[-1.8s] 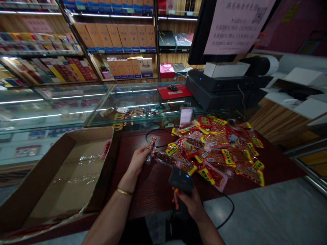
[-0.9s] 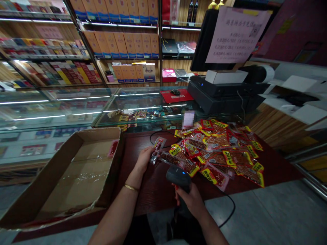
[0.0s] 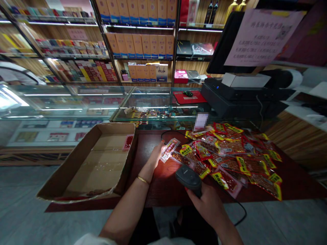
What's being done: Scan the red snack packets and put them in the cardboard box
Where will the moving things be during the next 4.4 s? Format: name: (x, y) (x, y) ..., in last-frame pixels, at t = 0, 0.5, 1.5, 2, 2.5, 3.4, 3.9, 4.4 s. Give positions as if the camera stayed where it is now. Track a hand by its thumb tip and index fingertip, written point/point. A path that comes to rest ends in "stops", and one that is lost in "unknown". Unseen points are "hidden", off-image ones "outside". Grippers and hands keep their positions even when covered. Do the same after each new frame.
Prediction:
black handheld barcode scanner: (189, 180) (185, 174) (209, 183) (200, 183) (203, 180) (198, 176) (190, 175) (197, 171)
narrow clear snack packet: (169, 150) (183, 149) (212, 146) stops
small red snack packet: (128, 142) (128, 142) (128, 142) (127, 143) (143, 144) (171, 147) stops
right hand: (188, 189)/(185, 184) (184, 182)/(182, 179) (198, 188)/(193, 188) (196, 187)/(192, 187) (196, 185)/(190, 186) (193, 184)/(188, 185) (186, 183)/(185, 190) (194, 178)/(196, 186)

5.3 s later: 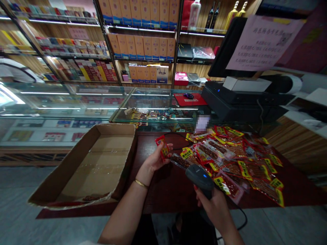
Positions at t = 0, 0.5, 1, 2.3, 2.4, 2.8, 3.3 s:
black handheld barcode scanner: (200, 179) (205, 181) (201, 180) (168, 162) (171, 163) (170, 157) (169, 160)
small red snack packet: (163, 148) (173, 153) (174, 154) (168, 141) (175, 145) (202, 166) hidden
left hand: (165, 143)/(172, 145) (180, 162)/(181, 150) (181, 163)/(183, 157) (165, 142)/(161, 137) (170, 145)/(165, 138) (193, 164)/(186, 154) (179, 171)/(176, 168)
right hand: (196, 187)/(197, 197) (200, 190)/(198, 196) (196, 188)/(197, 200) (167, 165)/(168, 167) (167, 164)/(169, 167) (195, 175)/(192, 163) unknown

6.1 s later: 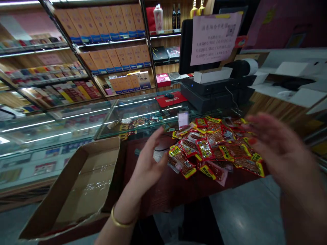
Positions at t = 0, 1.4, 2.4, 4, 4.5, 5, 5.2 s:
black handheld barcode scanner: (138, 152) (133, 200) (132, 210) hidden (131, 203) (132, 209) (129, 208)
narrow clear snack packet: (173, 164) (156, 173) (151, 173) (142, 168) (130, 178) (88, 181) (33, 197)
left hand: (163, 155)/(160, 133) (142, 211)/(139, 218) (136, 226)/(136, 218) unknown

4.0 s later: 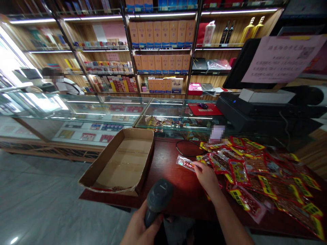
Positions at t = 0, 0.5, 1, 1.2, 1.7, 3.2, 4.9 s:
black handheld barcode scanner: hidden (162, 191) (163, 196) (160, 194) (169, 194) (166, 195) hidden
narrow clear snack packet: (186, 163) (186, 167) (150, 156) (130, 152) (132, 161) stops
snack packet with yellow label: (208, 167) (208, 167) (208, 167) (208, 167) (209, 174) (183, 177) (140, 149)
right hand: (196, 166)/(191, 163) (194, 169)/(189, 167) (167, 155)/(165, 147) (189, 164)/(186, 158) (212, 180)/(208, 172) (194, 181)/(191, 169) (202, 177)/(201, 168)

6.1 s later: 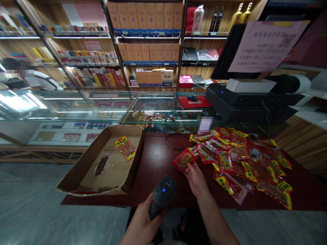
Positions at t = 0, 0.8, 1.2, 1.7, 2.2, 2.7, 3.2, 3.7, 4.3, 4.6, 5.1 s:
narrow clear snack packet: (211, 147) (211, 147) (211, 147) (207, 145) (182, 166) (182, 171) (182, 170) (180, 170) (107, 173) stops
small red snack packet: (184, 160) (173, 154) (116, 159) stops
small red snack packet: (205, 154) (205, 154) (205, 154) (205, 154) (205, 154) (205, 154) (205, 154) (205, 154) (202, 152) (201, 151) (187, 160)
left hand: (165, 210)/(167, 206) (165, 216)/(170, 204) (161, 214)/(162, 210) (168, 207)/(165, 206) (165, 205)/(164, 204) (161, 205)/(164, 197) (162, 209)/(166, 199) (161, 210)/(165, 198) (160, 210)/(163, 202) (165, 206)/(168, 196) (162, 208)/(165, 201)
right hand: (187, 162)/(187, 161) (173, 153)/(176, 152) (172, 146)/(170, 141) (203, 153)/(201, 145) (185, 164)/(185, 159) (182, 169)/(179, 162) (185, 168)/(179, 162) (182, 165)/(179, 160) (189, 148)/(189, 140) (199, 156)/(200, 147) (187, 159)/(189, 157)

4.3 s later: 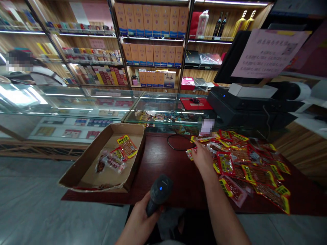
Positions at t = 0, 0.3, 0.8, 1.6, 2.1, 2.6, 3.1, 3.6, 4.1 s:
black handheld barcode scanner: (161, 190) (166, 188) (164, 189) (168, 193) (167, 193) (162, 191) (166, 188) (162, 188) (164, 190)
small red snack packet: (225, 164) (225, 164) (225, 164) (225, 164) (225, 164) (225, 164) (225, 161) (193, 163) (190, 162)
small red snack packet: (203, 153) (202, 153) (189, 160) (188, 159) (188, 158) (114, 159) (106, 157) stops
left hand: (161, 208)/(164, 201) (166, 205)/(169, 196) (163, 207)/(166, 200) (168, 210)/(172, 199) (167, 211)/(172, 198) (164, 208)/(165, 204) (166, 205)/(169, 196) (163, 206)/(165, 203) (163, 209)/(167, 204)
right hand: (191, 149)/(190, 141) (200, 158)/(201, 148) (189, 159)/(190, 158) (190, 159)/(192, 159) (189, 158)/(192, 158) (157, 143)/(158, 134) (223, 163)/(232, 156) (194, 166)/(195, 159) (193, 162)/(196, 156)

